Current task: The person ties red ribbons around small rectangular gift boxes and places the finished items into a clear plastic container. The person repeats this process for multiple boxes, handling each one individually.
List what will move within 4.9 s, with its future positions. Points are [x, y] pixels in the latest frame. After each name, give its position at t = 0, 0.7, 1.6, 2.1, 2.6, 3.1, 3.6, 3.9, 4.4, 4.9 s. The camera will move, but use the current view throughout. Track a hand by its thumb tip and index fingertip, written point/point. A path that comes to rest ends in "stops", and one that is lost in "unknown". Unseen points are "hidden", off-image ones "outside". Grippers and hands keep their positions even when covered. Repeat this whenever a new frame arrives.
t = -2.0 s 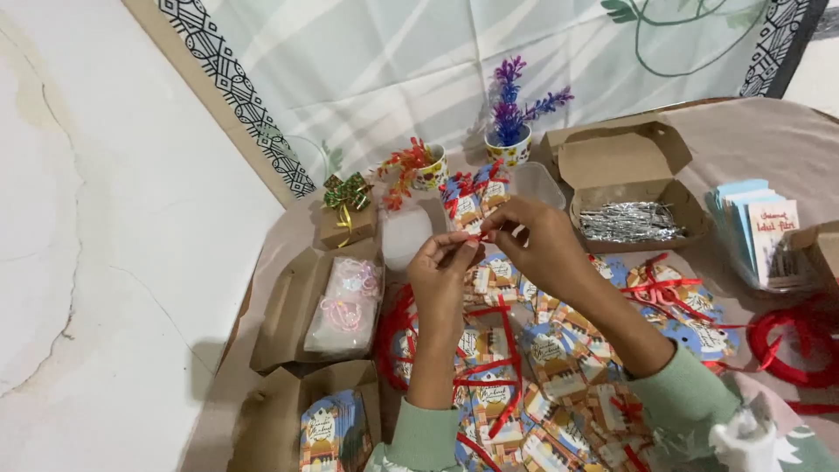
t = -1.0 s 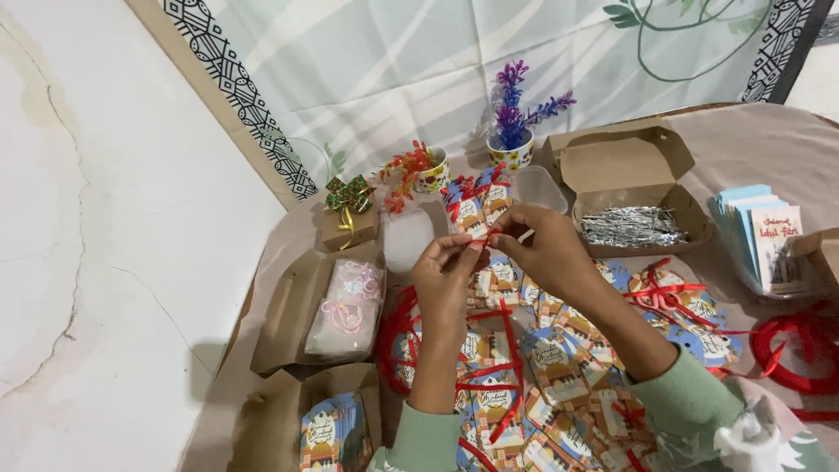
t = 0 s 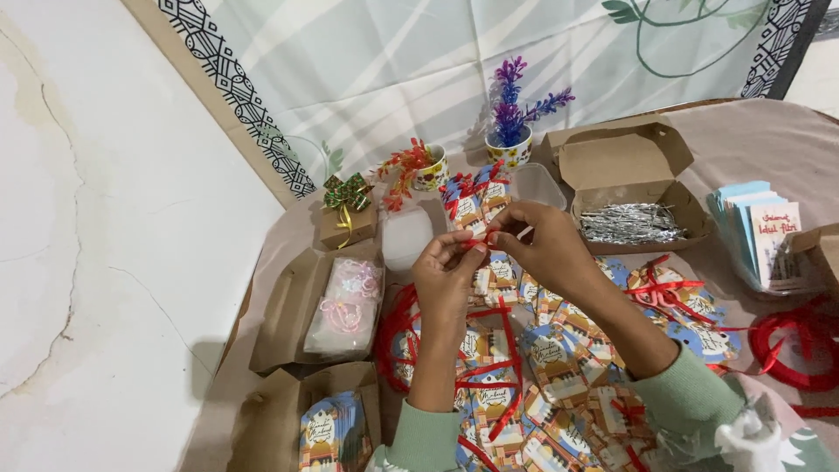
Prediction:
red ribbon bow: [480, 241] [483, 237] [478, 233] [480, 241] [480, 238] [479, 237] [503, 247] stops
left hand: [486, 249]/[474, 235] [481, 245]/[472, 236] [475, 242]/[468, 235] [476, 241]/[470, 235] [475, 240]/[471, 233] [475, 239]/[467, 235] [494, 253]/[490, 245] stops
right hand: [498, 239]/[491, 232] [509, 234]/[494, 219] [496, 244]/[488, 242] [494, 251]/[489, 237] [495, 251]/[490, 232] [488, 256]/[487, 236] [504, 252]/[501, 233] [507, 245]/[497, 237] [508, 238]/[499, 223] [507, 236]/[498, 221]

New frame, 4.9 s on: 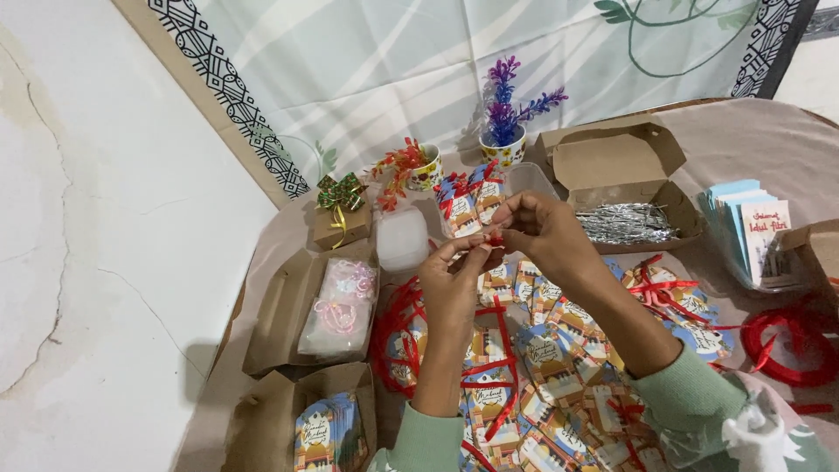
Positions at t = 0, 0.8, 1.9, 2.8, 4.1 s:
right hand: [500, 236]/[492, 220] [481, 249]/[478, 226] [490, 242]/[482, 228] stops

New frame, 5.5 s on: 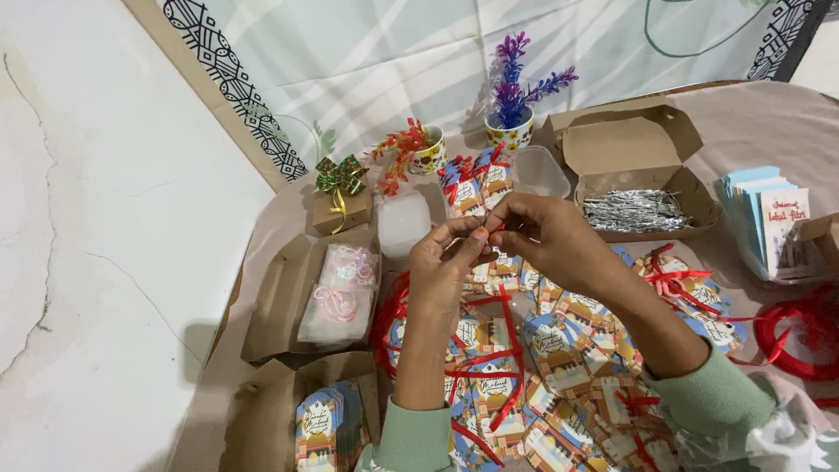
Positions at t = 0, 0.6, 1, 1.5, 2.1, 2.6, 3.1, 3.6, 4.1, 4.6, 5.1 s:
red ribbon bow: [490, 233] [486, 239] [488, 239] [493, 234] [493, 235] [494, 233] [494, 231] [487, 235] [482, 245] stops
right hand: [497, 241]/[490, 234] [496, 246]/[487, 233] [495, 245]/[489, 232] [499, 238]/[492, 226] [499, 236]/[495, 226] [495, 234]/[494, 225] [496, 235]/[496, 217] [493, 246]/[490, 224] [492, 249]/[490, 226] [488, 252]/[489, 232] [486, 256]/[486, 240]

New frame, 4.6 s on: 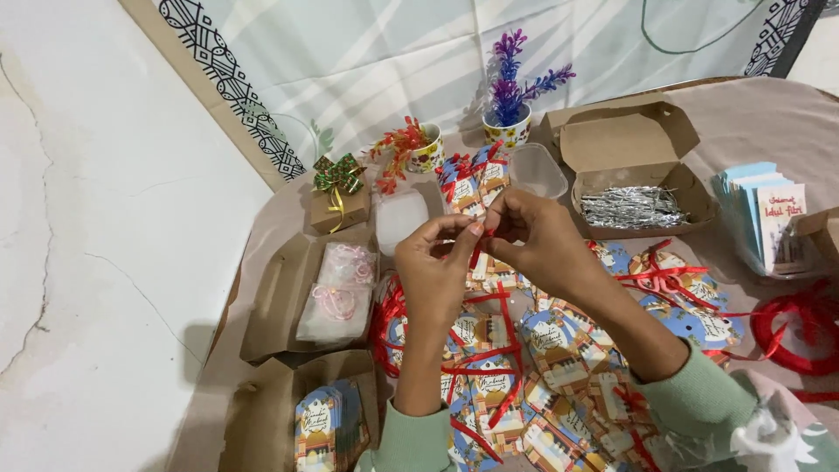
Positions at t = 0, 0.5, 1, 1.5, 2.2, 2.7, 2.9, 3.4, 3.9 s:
left hand: [480, 226]/[476, 221] [475, 229]/[476, 231] [469, 233]/[471, 232] [470, 236]/[470, 229] [468, 233]/[473, 240] stops

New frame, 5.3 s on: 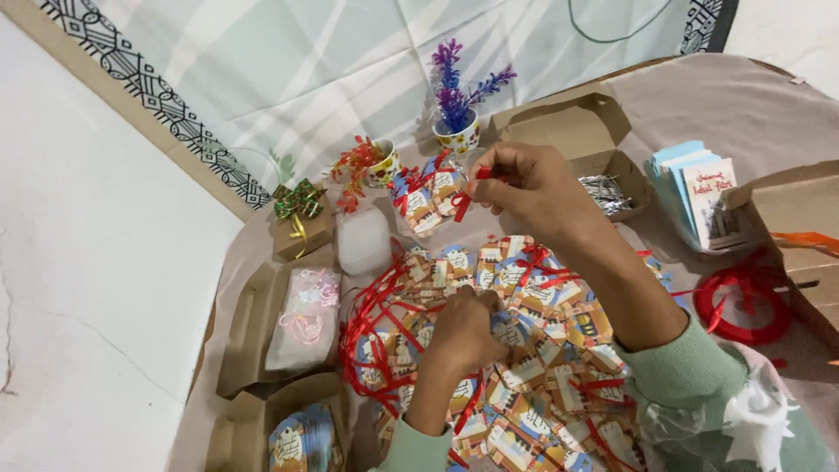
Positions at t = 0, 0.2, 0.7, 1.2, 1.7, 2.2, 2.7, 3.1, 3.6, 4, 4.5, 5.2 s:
red ribbon bow: [472, 187] [475, 183] [467, 195] [457, 216] [455, 223] [448, 237] [435, 250] [437, 248] [435, 249] [433, 245] [424, 238] [419, 239]
blue and brown printed gift tag: [515, 336] [516, 331] [486, 283] [452, 281] [473, 332] [430, 273] [407, 261] [407, 260] [402, 258] [403, 261] [409, 270] [407, 275]
left hand: [505, 352]/[497, 315] [503, 353]/[495, 317] [470, 280]/[466, 268] [428, 264]/[422, 247] [466, 304]/[458, 295] [418, 256]/[411, 248] [404, 255]/[398, 244] [407, 254]/[402, 245] [410, 255]/[407, 242] [418, 261]/[416, 246] [411, 255]/[414, 243] [401, 252]/[410, 243]
right hand: [476, 191]/[466, 186] [479, 186]/[468, 181] [468, 200]/[458, 198] [454, 215]/[446, 214] [454, 223]/[442, 214] [445, 237]/[436, 239] [438, 252]/[432, 252] [440, 247]/[432, 245] [438, 250]/[433, 248] [437, 251]/[429, 244] [434, 245]/[424, 232] [430, 245]/[422, 229]

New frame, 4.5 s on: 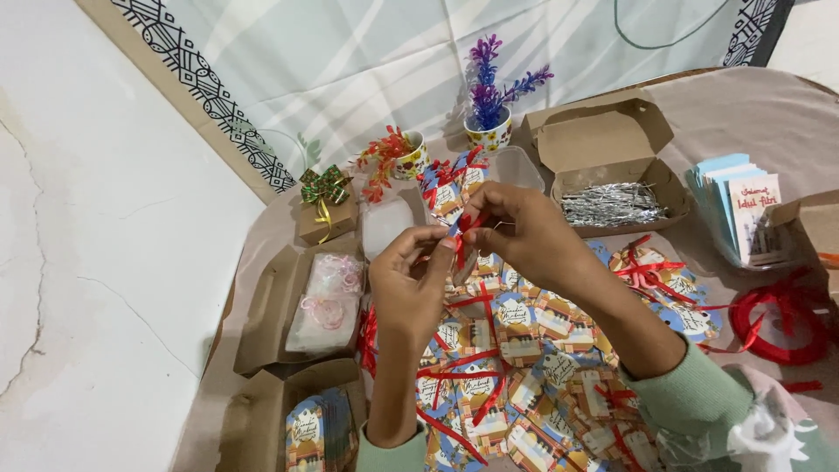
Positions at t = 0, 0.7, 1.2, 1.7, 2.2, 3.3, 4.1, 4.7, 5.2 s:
right hand: [473, 237]/[464, 224] [470, 236]/[463, 220] [462, 237]/[454, 216] [462, 233]/[448, 211] [465, 244]/[449, 228] [468, 241]/[458, 232] [467, 243]/[458, 234] [466, 239]/[459, 229] [468, 237]/[460, 227]

